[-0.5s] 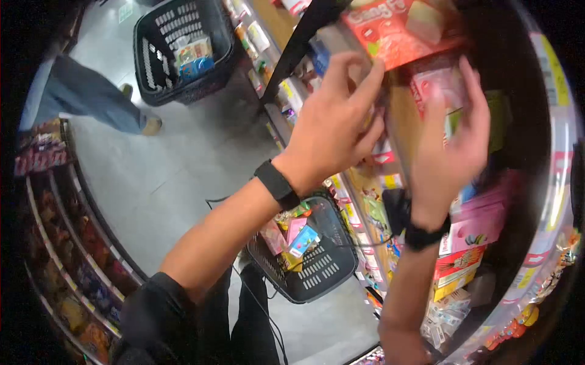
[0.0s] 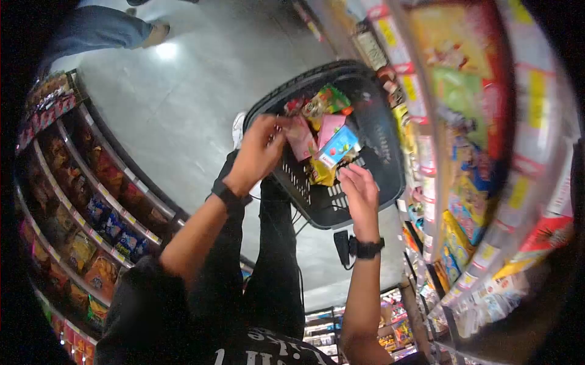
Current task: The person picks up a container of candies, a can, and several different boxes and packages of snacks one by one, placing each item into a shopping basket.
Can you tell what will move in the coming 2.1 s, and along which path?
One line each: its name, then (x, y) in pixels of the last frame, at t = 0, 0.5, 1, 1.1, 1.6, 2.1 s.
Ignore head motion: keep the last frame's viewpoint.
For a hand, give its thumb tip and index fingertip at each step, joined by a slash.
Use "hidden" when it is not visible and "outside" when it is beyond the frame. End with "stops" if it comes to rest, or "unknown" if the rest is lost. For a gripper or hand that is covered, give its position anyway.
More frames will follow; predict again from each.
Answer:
blue Gangfu macaron box: (338, 147) (341, 143) (376, 188) (412, 201) hidden hidden
left hand: (283, 134)/(288, 123) (289, 166)/(290, 161) (345, 234)/(354, 189) (364, 263)/(382, 209) unknown
right hand: (346, 173)/(350, 165) (323, 152)/(342, 151) (330, 217)/(376, 193) (365, 237)/(407, 213) unknown

